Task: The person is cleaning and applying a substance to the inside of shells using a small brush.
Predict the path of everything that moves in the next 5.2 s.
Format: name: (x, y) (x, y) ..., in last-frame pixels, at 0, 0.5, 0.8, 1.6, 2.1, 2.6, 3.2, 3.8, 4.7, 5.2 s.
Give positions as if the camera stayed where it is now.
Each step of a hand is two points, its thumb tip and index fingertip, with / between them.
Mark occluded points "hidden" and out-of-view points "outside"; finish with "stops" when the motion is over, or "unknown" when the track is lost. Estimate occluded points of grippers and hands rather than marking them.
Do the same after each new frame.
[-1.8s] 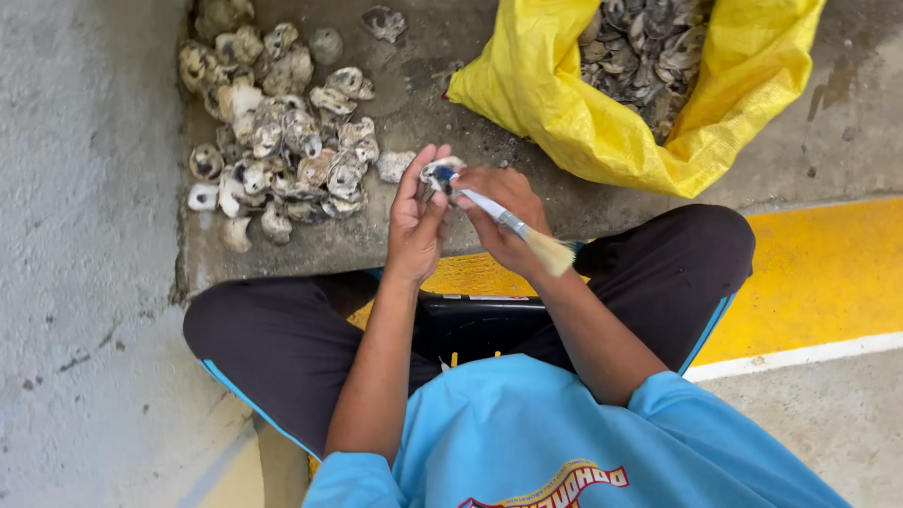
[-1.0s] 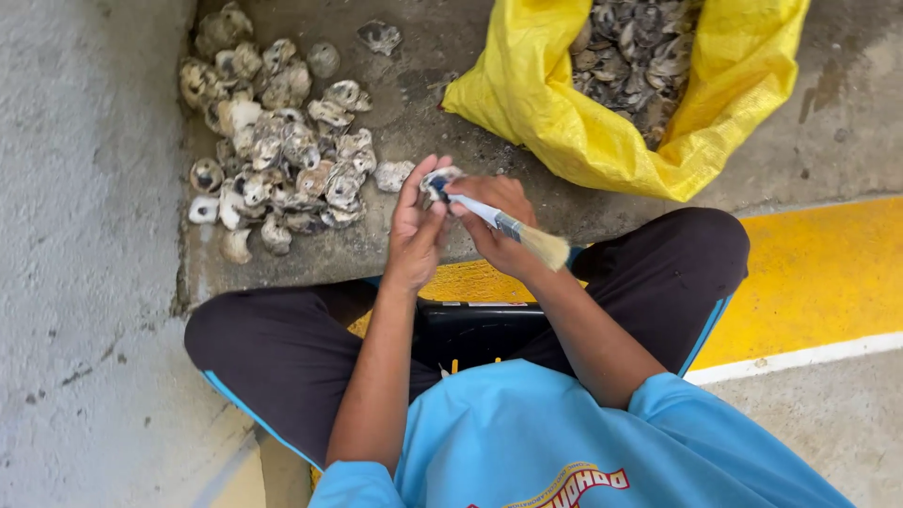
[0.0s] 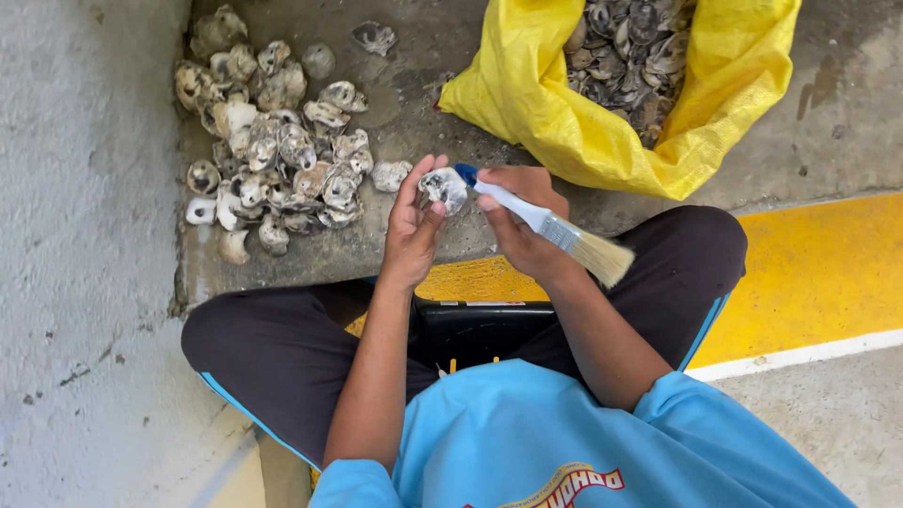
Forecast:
white-handled paintbrush with blue tip: (543, 223) (576, 182) (582, 179) (481, 192) (470, 201) (475, 192) (473, 198) (485, 203) (479, 210) (479, 199)
white and grey oyster shell: (443, 189) (445, 195) (440, 203) (419, 175) (423, 177) (428, 180) (427, 180) (419, 179) (421, 187) (412, 180)
left hand: (442, 203)/(428, 159) (460, 213)/(435, 175) (451, 218)/(440, 187) (421, 192)/(406, 151) (433, 194)/(415, 154) (425, 193)/(416, 155) (429, 194)/(416, 157) (428, 195)/(414, 158) (431, 205)/(424, 165) (428, 195)/(412, 160)
right hand: (466, 207)/(468, 186) (508, 179)/(509, 157) (516, 182)/(520, 160) (493, 209)/(477, 171) (470, 218)/(455, 185) (479, 210)/(464, 176) (477, 216)/(461, 183) (486, 207)/(475, 191) (478, 208)/(465, 209) (477, 216)/(467, 179)

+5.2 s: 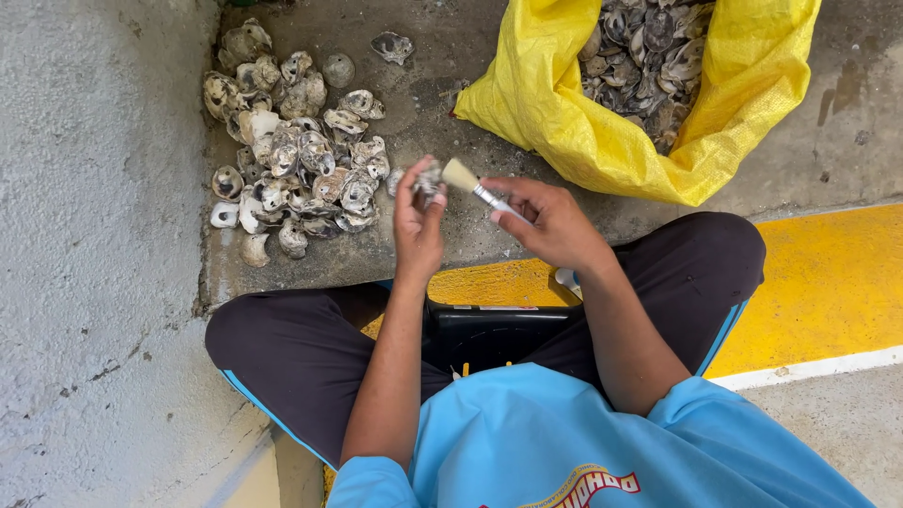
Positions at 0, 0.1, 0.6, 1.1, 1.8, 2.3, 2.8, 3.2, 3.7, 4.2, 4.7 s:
white-handled paintbrush with blue tip: (494, 200) (488, 213) (490, 211) (499, 206) (493, 215) (492, 203) (529, 194) (529, 198) (523, 205) (517, 199) (517, 208)
white and grey oyster shell: (429, 181) (450, 182) (443, 189) (434, 186) (440, 181) (437, 183) (470, 190) stops
left hand: (444, 195)/(429, 161) (454, 198)/(440, 162) (457, 203)/(445, 166) (462, 202)/(445, 166) (439, 195)/(423, 155) (443, 196)/(428, 159) (464, 203)/(456, 166) (463, 204)/(457, 168) (468, 204)/(463, 169) (462, 203)/(459, 170) (459, 203)/(460, 169)
right hand: (491, 217)/(483, 180) (488, 226)/(477, 190) (494, 229)/(480, 194) (499, 224)/(487, 190) (496, 222)/(484, 186) (486, 222)/(478, 186) (517, 201)/(535, 182) (505, 207)/(517, 192) (500, 214)/(509, 194) (504, 212)/(514, 194) (501, 220)/(507, 204)

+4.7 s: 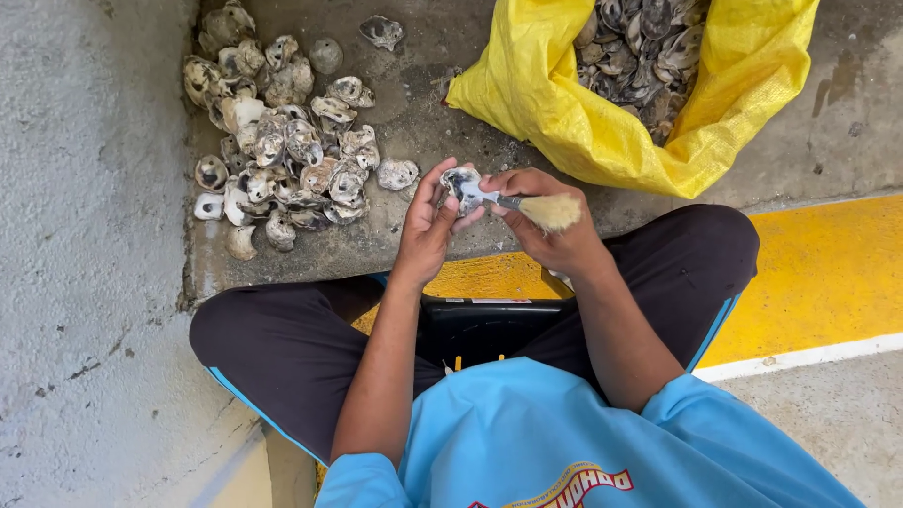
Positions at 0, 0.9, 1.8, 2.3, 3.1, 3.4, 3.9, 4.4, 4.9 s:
white-handled paintbrush with blue tip: (511, 202) (510, 196) (519, 239) (537, 240) (527, 228) (500, 211) (507, 223) (549, 238) (545, 242)
left hand: (451, 196)/(452, 160) (458, 196)/(456, 162) (449, 200)/(441, 160) (450, 194)/(439, 153) (450, 199)/(434, 157) stops
right hand: (494, 214)/(501, 197) (501, 208)/(511, 186) (485, 225)/(485, 203) (497, 218)/(497, 199) (491, 224)/(490, 206) (494, 223)/(494, 204) (486, 230)/(487, 213) (498, 228)/(498, 219) (487, 228)/(488, 210)

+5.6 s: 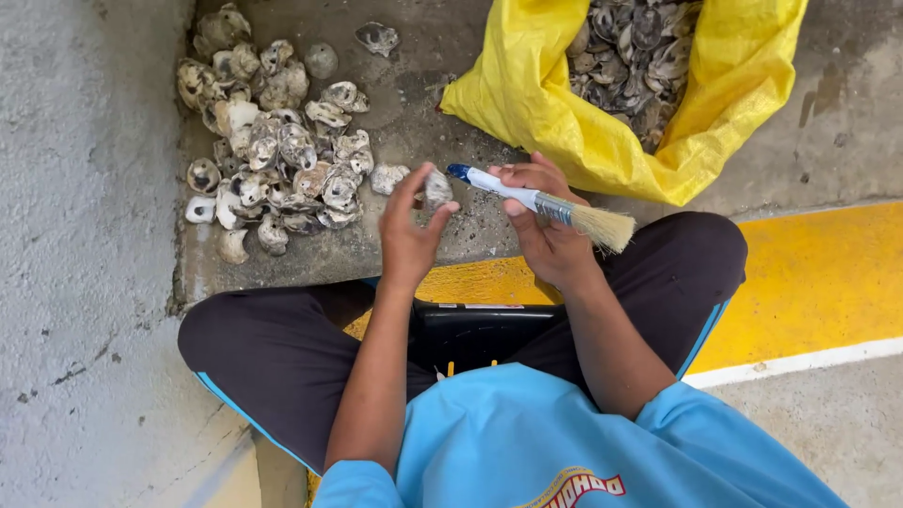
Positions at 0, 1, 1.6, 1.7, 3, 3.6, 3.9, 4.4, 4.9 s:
white-handled paintbrush with blue tip: (539, 203) (513, 236) (549, 231) (499, 212) (595, 252) (596, 250) (525, 214) (597, 233) (577, 230)
left hand: (454, 207)/(431, 162) (429, 197)/(416, 151) (436, 199)/(422, 155) (439, 205)/(423, 159) (456, 218)/(426, 162) (459, 228)/(430, 172) (457, 229)/(431, 172) (454, 220)/(427, 165) (457, 219)/(431, 164)
right hand: (502, 198)/(504, 179) (471, 221)/(471, 203) (492, 227)/(492, 217) (491, 214)/(491, 198) (517, 224)/(518, 210) (530, 233)/(535, 213) (505, 221)/(507, 201) (504, 211)/(504, 192) (486, 216)/(488, 196)

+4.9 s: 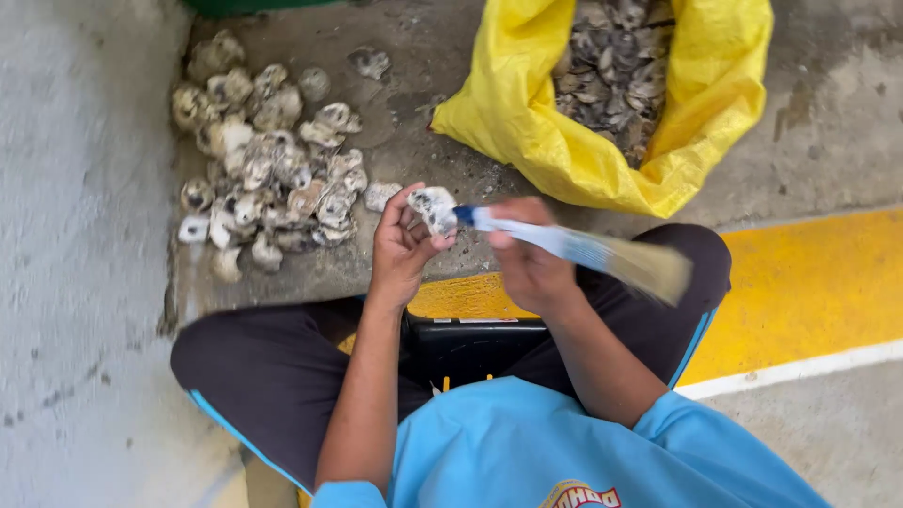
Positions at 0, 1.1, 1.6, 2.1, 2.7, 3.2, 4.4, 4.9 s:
white-handled paintbrush with blue tip: (569, 246) (540, 226) (566, 193) (495, 203) (469, 231) (480, 224) (489, 215) (477, 229)
white and grey oyster shell: (433, 210) (424, 206) (421, 201) (407, 199) (426, 192) (406, 196) stops
left hand: (451, 237)/(425, 183) (437, 230)/(423, 185) (409, 211)/(420, 180) (400, 212)/(404, 173) (425, 217)/(414, 170) (408, 224)/(399, 175) (426, 217)/(412, 177) (420, 212)/(412, 174)
right hand: (480, 233)/(482, 214) (486, 209)/(482, 192) (501, 212)/(500, 194) (498, 237)/(482, 196) (482, 262)/(456, 210) (489, 258)/(468, 202) (493, 240)/(473, 205) (489, 250)/(463, 223)

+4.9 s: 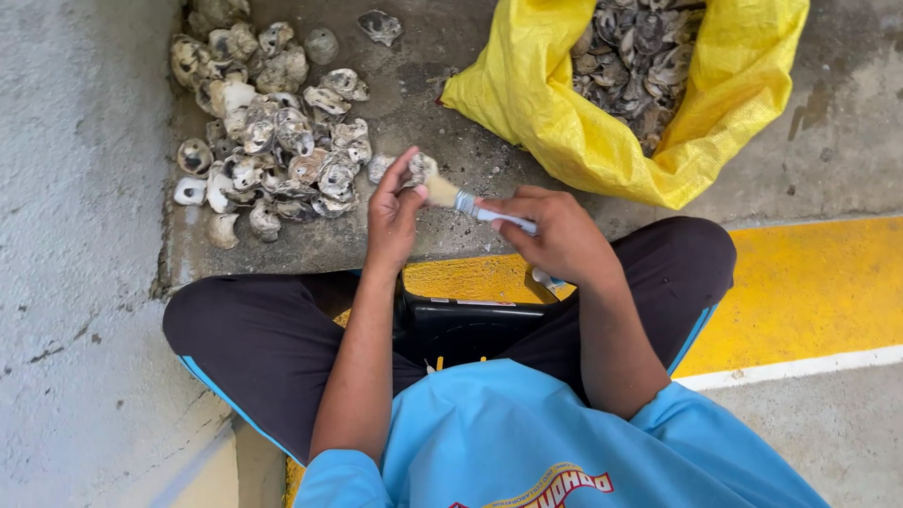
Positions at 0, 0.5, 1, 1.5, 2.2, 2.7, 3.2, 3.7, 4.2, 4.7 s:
white-handled paintbrush with blue tip: (484, 212) (484, 213) (489, 210) (486, 208) (481, 214) (484, 201) (490, 202) (490, 201) (488, 202) (515, 184)
left hand: (425, 191)/(419, 151) (423, 197)/(432, 156) (426, 196)/(431, 155) (431, 194)/(432, 155) (432, 194)/(430, 154) (425, 191)/(427, 152) (432, 192)/(431, 152) (433, 195)/(430, 156) (419, 191)/(424, 150) (397, 186)/(406, 149)
right hand: (494, 234)/(469, 204) (496, 232)/(474, 202) (493, 225)/(475, 198) (493, 223)/(477, 192) (498, 216)/(479, 186) (491, 220)/(472, 184) (500, 213)/(486, 181) (498, 218)/(486, 182) (496, 223)/(481, 187) (518, 213)/(505, 181)

